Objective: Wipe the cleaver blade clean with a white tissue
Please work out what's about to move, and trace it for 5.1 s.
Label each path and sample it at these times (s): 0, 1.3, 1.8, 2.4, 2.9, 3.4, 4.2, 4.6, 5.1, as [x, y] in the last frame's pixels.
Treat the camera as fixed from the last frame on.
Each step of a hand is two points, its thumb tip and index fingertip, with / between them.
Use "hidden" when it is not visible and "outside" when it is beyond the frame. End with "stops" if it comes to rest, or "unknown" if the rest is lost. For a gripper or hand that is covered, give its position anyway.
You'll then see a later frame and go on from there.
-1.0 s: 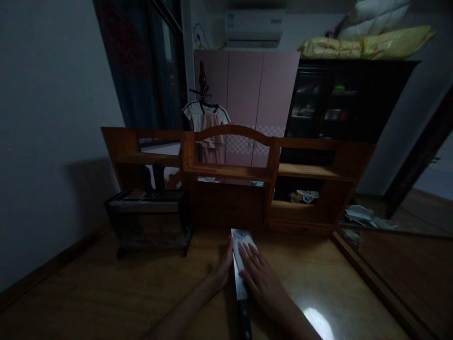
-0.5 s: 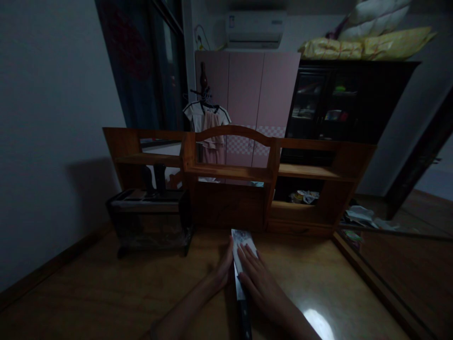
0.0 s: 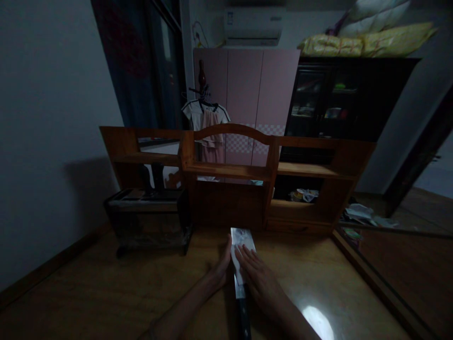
white tissue: [239, 256] [269, 251] [274, 245] [271, 250] [244, 262] [247, 259] [238, 262] [240, 258] [240, 257]
right hand: [244, 274]/[236, 252] [269, 247]/[263, 249] [275, 245]/[277, 229] [276, 246]/[271, 238] [254, 269]/[242, 249] [257, 269]/[246, 245] [241, 277]/[235, 253] [242, 272]/[239, 248] [240, 278]/[240, 248]

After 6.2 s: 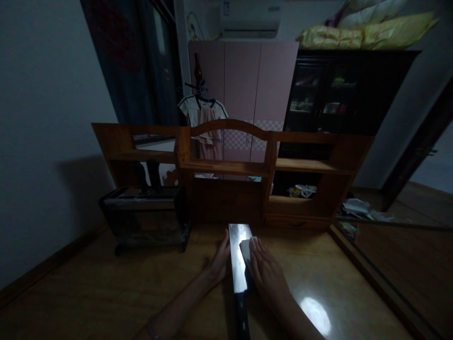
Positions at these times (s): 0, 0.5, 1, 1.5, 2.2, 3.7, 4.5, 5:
steel cleaver with black handle: [241, 263] [241, 262] [238, 263] [236, 261] hidden [233, 254] stops
white tissue: [247, 252] [235, 259] [243, 257] [238, 256] [234, 257] [232, 265] [241, 268] [228, 268]
right hand: [253, 259]/[248, 241] [242, 271]/[233, 251] [254, 261]/[248, 241] [243, 268]/[238, 246] [238, 276]/[231, 251] [239, 278]/[229, 260] [245, 271]/[239, 271] [237, 287]/[224, 270]

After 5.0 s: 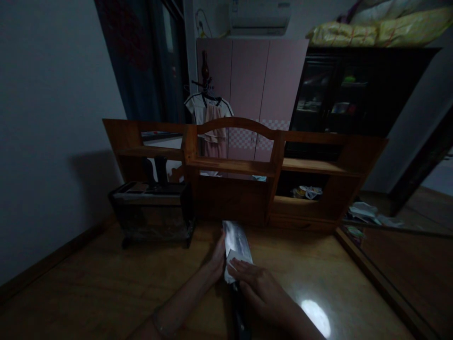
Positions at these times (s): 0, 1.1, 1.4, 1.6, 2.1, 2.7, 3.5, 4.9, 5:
white tissue: [233, 266] [230, 269] [241, 268] [248, 266] [250, 264] [247, 257] [239, 262] [234, 265] [240, 264]
right hand: [242, 286]/[229, 269] [241, 288]/[227, 267] [249, 279]/[235, 266] [254, 270]/[245, 264] [259, 262]/[254, 265] [253, 265]/[244, 252] [244, 280]/[234, 260] [244, 284]/[230, 268] [248, 280]/[235, 270]

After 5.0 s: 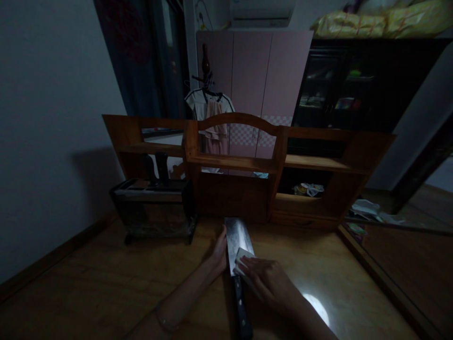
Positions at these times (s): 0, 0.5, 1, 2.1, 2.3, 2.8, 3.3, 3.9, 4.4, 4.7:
steel cleaver with black handle: [239, 250] [239, 252] [240, 251] [244, 258] [245, 257] [247, 265] [251, 271] [255, 277] [254, 278] [256, 285]
white tissue: [241, 261] [247, 265] [239, 260] [246, 253] [241, 249] [252, 240] [244, 244] [257, 238] stops
left hand: [228, 225]/[248, 234] [229, 225]/[247, 234] [229, 225]/[248, 235] [235, 228]/[251, 235] [234, 227]/[253, 238] [240, 230]/[258, 237] [247, 239]/[258, 239] [262, 271]/[266, 247] [261, 274]/[267, 249] [261, 293]/[270, 257]
right hand: [250, 276]/[237, 266] [253, 271]/[242, 268] [246, 277]/[233, 268] [258, 260]/[250, 241] [244, 270]/[235, 248] [254, 256]/[256, 233] [248, 263]/[247, 236] [257, 253]/[261, 230] [258, 254]/[264, 233] [252, 256]/[253, 233]

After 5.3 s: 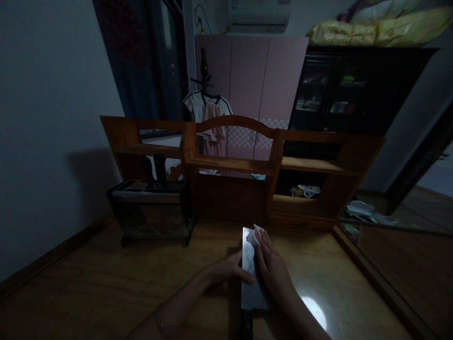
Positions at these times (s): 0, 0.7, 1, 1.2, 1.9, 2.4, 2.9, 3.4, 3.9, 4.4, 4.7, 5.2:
white tissue: [256, 238] [262, 237] [266, 228] [247, 238] [254, 236] [255, 236] [258, 236] [244, 246] [248, 242] [250, 241] [250, 242] [258, 239]
left hand: [256, 286]/[263, 251] [255, 283]/[262, 254] [255, 284]/[261, 256] [253, 284]/[260, 269] [254, 284]/[262, 247] [254, 283]/[261, 250] [254, 283]/[262, 252] [249, 282]/[258, 260] [251, 282]/[260, 250] [253, 283]/[262, 251] [252, 283]/[260, 255] [254, 282]/[260, 251]
right hand: [258, 250]/[256, 231] [267, 246]/[265, 231] [270, 244]/[269, 224] [251, 256]/[246, 236] [258, 249]/[258, 230] [257, 251]/[257, 231] [260, 248]/[259, 230] [247, 262]/[243, 239] [247, 260]/[241, 240] [248, 261]/[245, 237] [248, 262]/[245, 238] [257, 252]/[263, 230]

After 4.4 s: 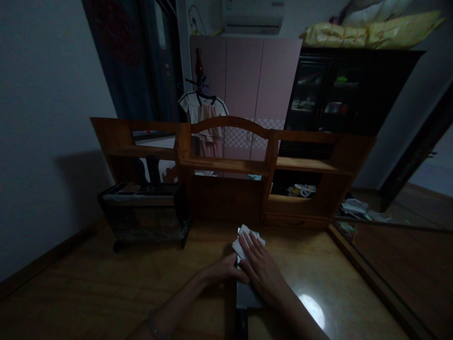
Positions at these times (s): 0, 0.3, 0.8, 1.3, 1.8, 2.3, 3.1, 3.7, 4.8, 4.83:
white tissue: [246, 243] [245, 243] [254, 240] [243, 242] [251, 239] [245, 242] [263, 238] [247, 243] stops
right hand: [244, 262]/[241, 239] [244, 263]/[240, 239] [253, 253]/[258, 231] [246, 260]/[245, 236] [252, 253]/[253, 232] [248, 260]/[246, 236] [257, 250]/[260, 229] [246, 261]/[242, 239] stops

